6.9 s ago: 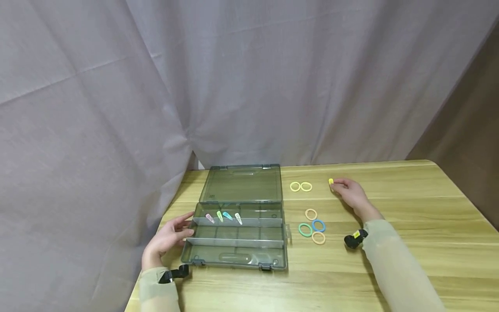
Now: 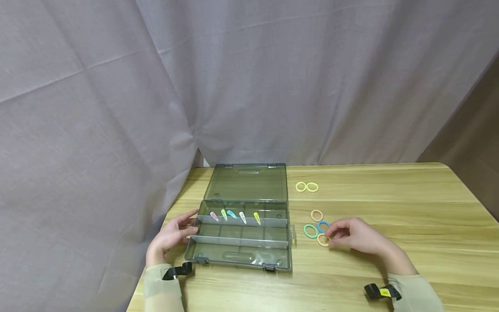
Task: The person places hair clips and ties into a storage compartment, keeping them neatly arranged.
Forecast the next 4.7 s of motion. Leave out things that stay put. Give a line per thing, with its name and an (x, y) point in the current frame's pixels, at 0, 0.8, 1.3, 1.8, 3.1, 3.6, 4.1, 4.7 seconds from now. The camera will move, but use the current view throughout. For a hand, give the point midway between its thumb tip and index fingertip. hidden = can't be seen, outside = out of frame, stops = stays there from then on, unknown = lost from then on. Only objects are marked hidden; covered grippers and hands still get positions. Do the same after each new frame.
pale peach hair tie: (324, 239) (324, 239) (324, 240) (324, 241) (327, 240) (318, 234) (287, 237) hidden
right hand: (334, 240) (335, 244) (335, 245) (335, 245) (339, 242) (329, 239) (300, 242) unknown

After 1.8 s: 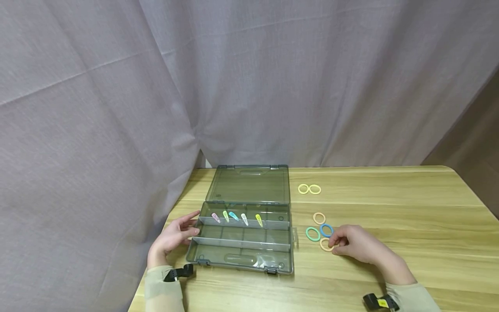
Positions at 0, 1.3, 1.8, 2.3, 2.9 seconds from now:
pale peach hair tie: (327, 244) (330, 243) (320, 237) (289, 240) hidden
right hand: (338, 249) (342, 246) (332, 242) (302, 245) unknown

